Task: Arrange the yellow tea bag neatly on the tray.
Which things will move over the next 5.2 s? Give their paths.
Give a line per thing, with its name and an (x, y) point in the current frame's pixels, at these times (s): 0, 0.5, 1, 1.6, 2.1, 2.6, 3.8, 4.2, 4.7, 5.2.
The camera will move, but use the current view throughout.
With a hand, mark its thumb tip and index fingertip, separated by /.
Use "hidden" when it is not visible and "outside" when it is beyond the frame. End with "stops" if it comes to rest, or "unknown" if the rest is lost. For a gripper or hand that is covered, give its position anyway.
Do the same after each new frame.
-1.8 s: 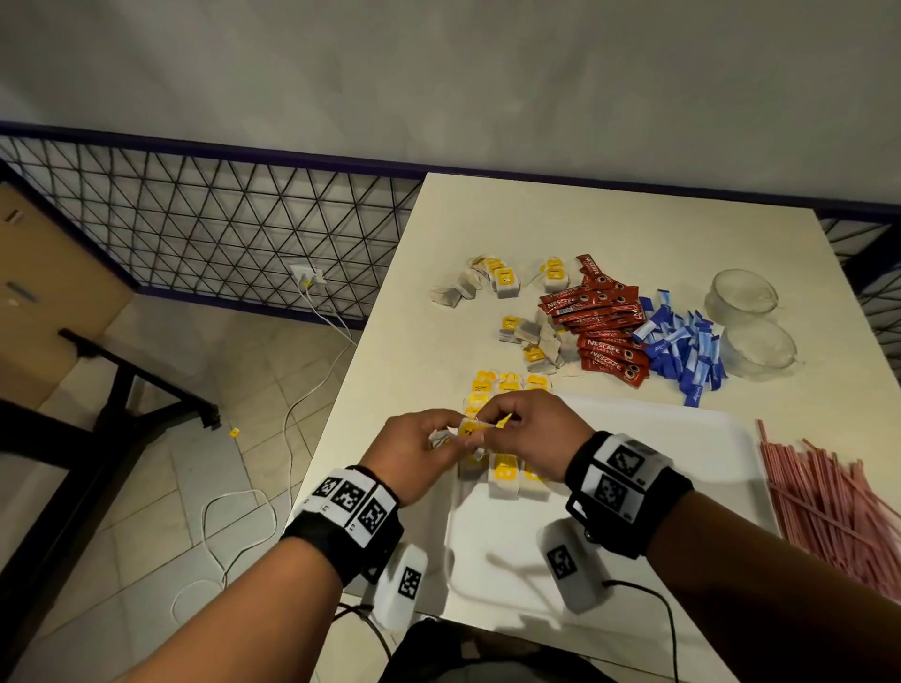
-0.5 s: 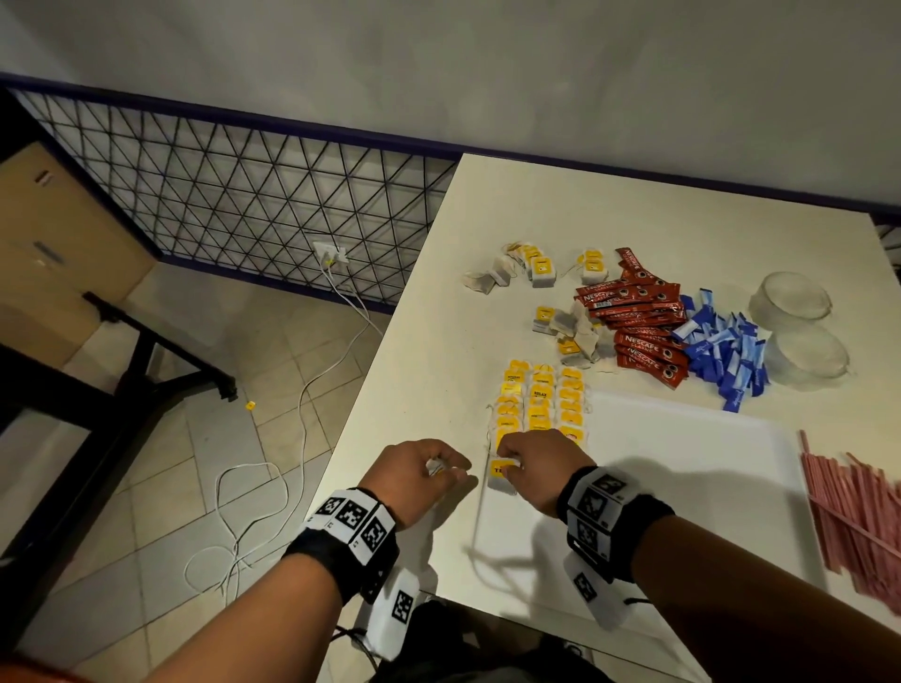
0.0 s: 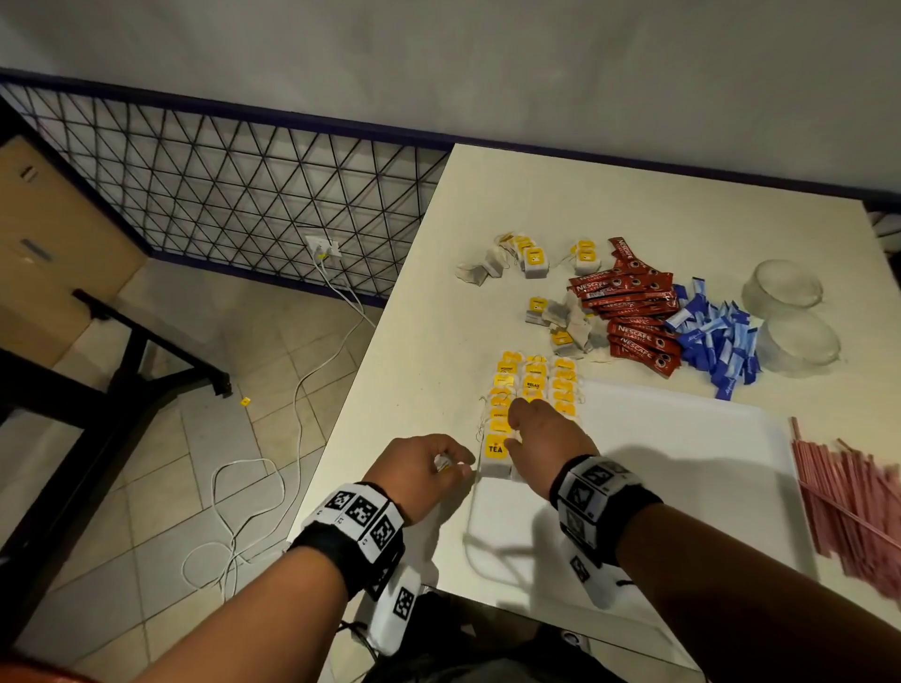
yellow-tagged tea bag: hidden hidden hidden (538, 445) (573, 435) (578, 426) (564, 468) (570, 469) (582, 472) (582, 472)
yellow-tagged tea bag: hidden hidden hidden hidden hidden hidden hidden (489, 446) (529, 410) (540, 402)
left hand: (465, 466)/(468, 461) (504, 457)/(502, 455) (499, 389)/(502, 418) (508, 378)/(540, 431) (575, 444)/(566, 416) (572, 433)/(564, 441) (499, 468)/(495, 478) (453, 381)/(508, 433) (512, 386)/(526, 422) (547, 412)/(522, 420)
right hand: (508, 433)/(510, 414) (558, 472)/(553, 452) (543, 436)/(541, 427) (546, 426)/(525, 417) (574, 423)/(563, 408) (581, 410)/(574, 413) (565, 458)/(571, 453) (522, 441)/(518, 434) (524, 409)/(540, 417) (536, 396)/(542, 402)

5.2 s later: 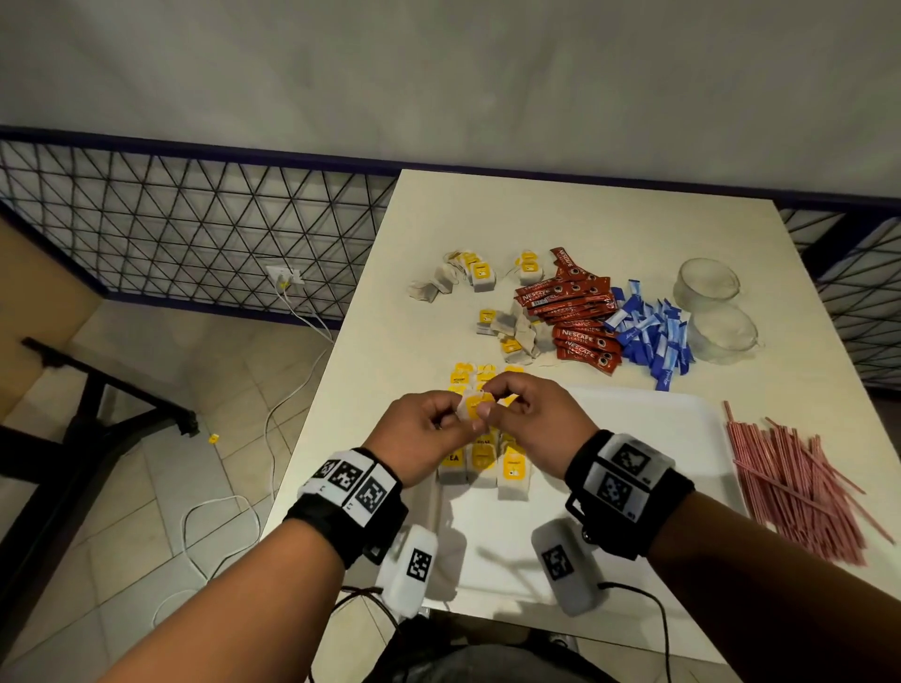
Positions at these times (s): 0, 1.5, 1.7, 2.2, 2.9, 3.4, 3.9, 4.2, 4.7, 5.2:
yellow-tagged tea bag: (476, 407) (487, 470) (490, 476) (480, 481) stops
yellow-tagged tea bag: hidden hidden hidden (447, 430) (446, 432) (443, 462) (448, 474) (449, 469) (449, 465) hidden
left hand: (485, 416)/(468, 427) (474, 474)/(480, 484) (480, 451)/(463, 476) (413, 369)/(444, 370) (457, 448)/(446, 442) (442, 466)/(417, 485) (446, 483)/(431, 486) (446, 473)/(425, 481) (449, 487)/(459, 469) (417, 394)/(431, 421)
right hand: (476, 402)/(481, 407) (508, 485)/(504, 466) (502, 481)/(505, 463) (451, 409)/(460, 413) (449, 418)/(443, 412) (467, 454)/(465, 447) (478, 483)/(477, 469) (474, 484)/(479, 471) (473, 490)/(478, 474) (465, 420)/(470, 451)

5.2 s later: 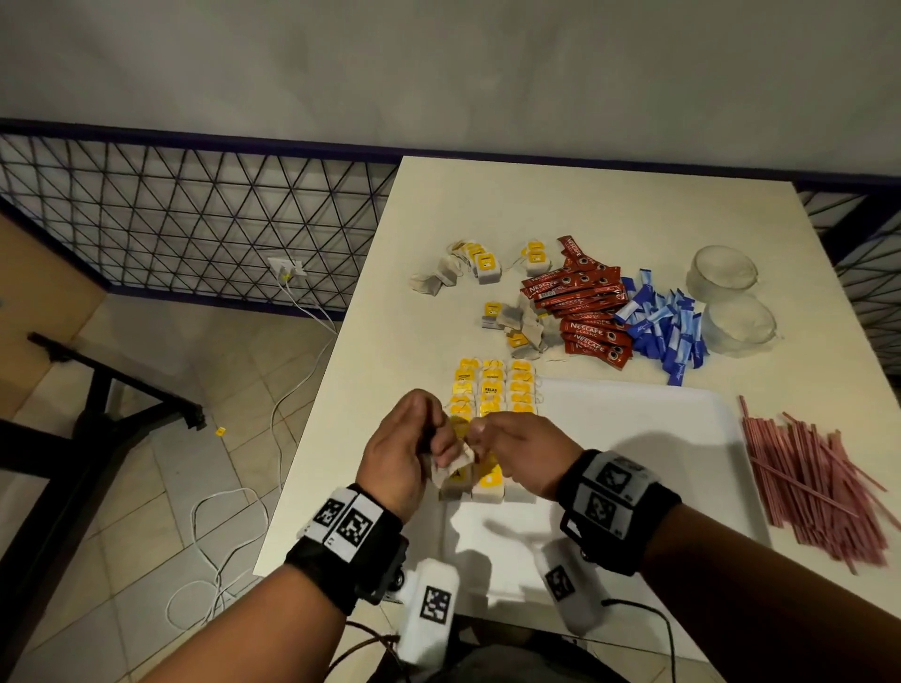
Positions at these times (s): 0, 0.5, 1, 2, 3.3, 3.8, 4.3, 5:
yellow-tagged tea bag: (452, 463) (506, 424) (513, 425) (518, 412) (521, 487) stops
left hand: (421, 396)/(436, 423) (516, 439)/(508, 417) (525, 423)/(521, 428) (531, 430)/(521, 432) (426, 488)/(432, 499) (428, 471)/(428, 481) unknown
right hand: (472, 421)/(477, 452) (514, 422)/(506, 420) (524, 418)/(525, 422) (521, 406)/(521, 404) (519, 481)/(536, 469) (525, 474)/(545, 467) unknown

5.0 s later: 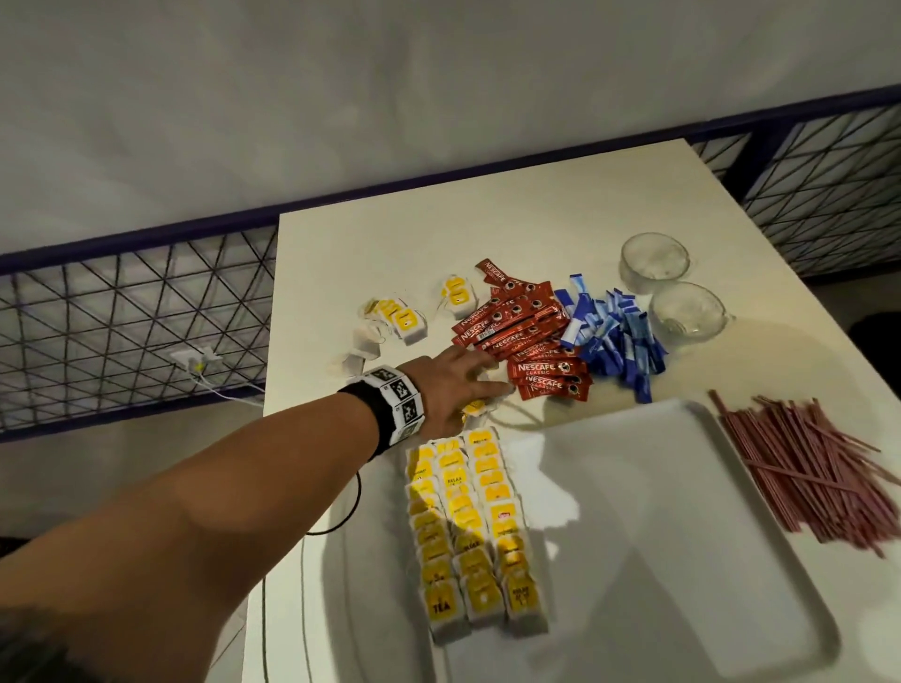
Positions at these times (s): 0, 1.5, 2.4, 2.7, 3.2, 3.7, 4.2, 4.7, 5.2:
yellow-tagged tea bag: hidden hidden (546, 552) (497, 596) (483, 623) (488, 621) (488, 615) (491, 660) (491, 660)
bunch of tea bags: hidden hidden (425, 524) (434, 539) (447, 615) (439, 615) (432, 614) (424, 614) (413, 600)

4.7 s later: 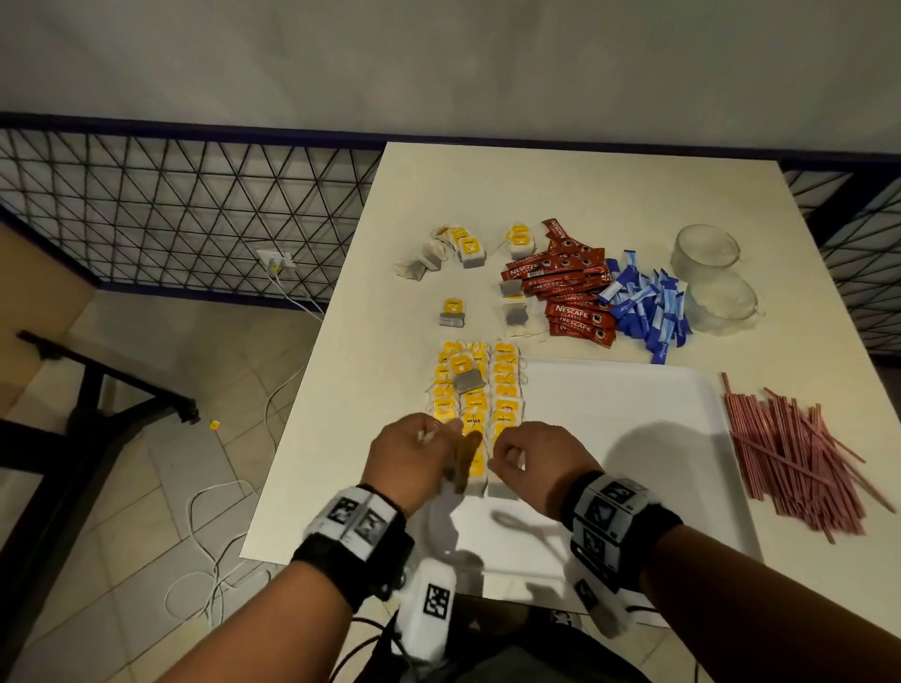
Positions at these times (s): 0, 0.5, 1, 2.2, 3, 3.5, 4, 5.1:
yellow-tagged tea bag: hidden (425, 429) (450, 396) (446, 472) (442, 467) hidden hidden (441, 471)
yellow-tagged tea bag: hidden hidden hidden hidden hidden (413, 478) (458, 458) (460, 418)
yellow-tagged tea bag: hidden hidden hidden hidden hidden (397, 454) (445, 441) (428, 413)
bunch of tea bags: (427, 437) (420, 425) (407, 413) (423, 476) (415, 466) hidden hidden hidden
left hand: (455, 418)/(447, 448) (407, 385)/(426, 404) (452, 406)/(440, 407) (435, 480)/(432, 486) (435, 462)/(423, 471) (378, 400)/(427, 435) (454, 412)/(462, 422) (471, 430)/(463, 423)
right hand: (490, 459)/(493, 461) (432, 446)/(429, 427) (457, 384)/(463, 393) (466, 484)/(464, 472) (464, 478)/(463, 471) (445, 439)/(439, 436) (458, 462)/(455, 450) (474, 416)/(473, 417)

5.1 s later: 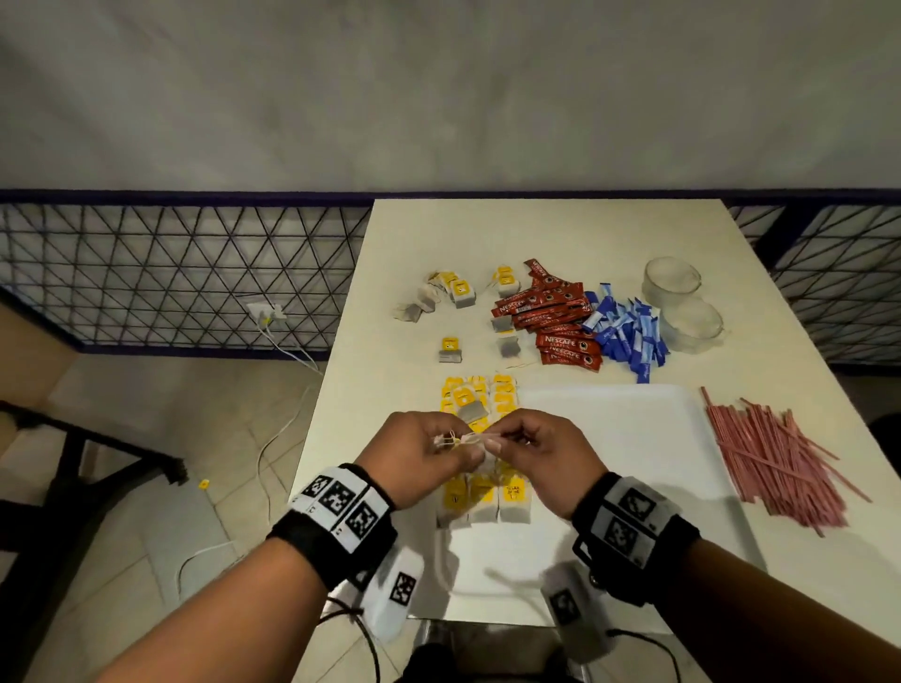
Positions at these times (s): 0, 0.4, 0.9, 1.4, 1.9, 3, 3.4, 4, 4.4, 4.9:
yellow-tagged tea bag: (476, 442) (515, 444) (511, 457) (518, 511) stops
yellow-tagged tea bag: (445, 441) (464, 454) (486, 470) (426, 516) (420, 525) (477, 478) (484, 503) (484, 514) stops
left hand: (486, 453)/(478, 448) (512, 457)/(486, 450) (525, 467)/(514, 482) (446, 508)/(450, 523) (439, 518)/(433, 527) (488, 487)/(487, 492) (475, 507)/(458, 531) (476, 513)/(464, 525) (482, 506)/(465, 504) (464, 401)/(448, 391)
right hand: (487, 441)/(487, 441) (520, 437)/(525, 443) (516, 450)/(521, 451) (521, 505)/(526, 506) (519, 509)/(533, 510) (477, 470)/(475, 471) (507, 491)/(510, 488) (508, 531)/(507, 516) (506, 529)/(504, 515) (522, 513)/(527, 504)

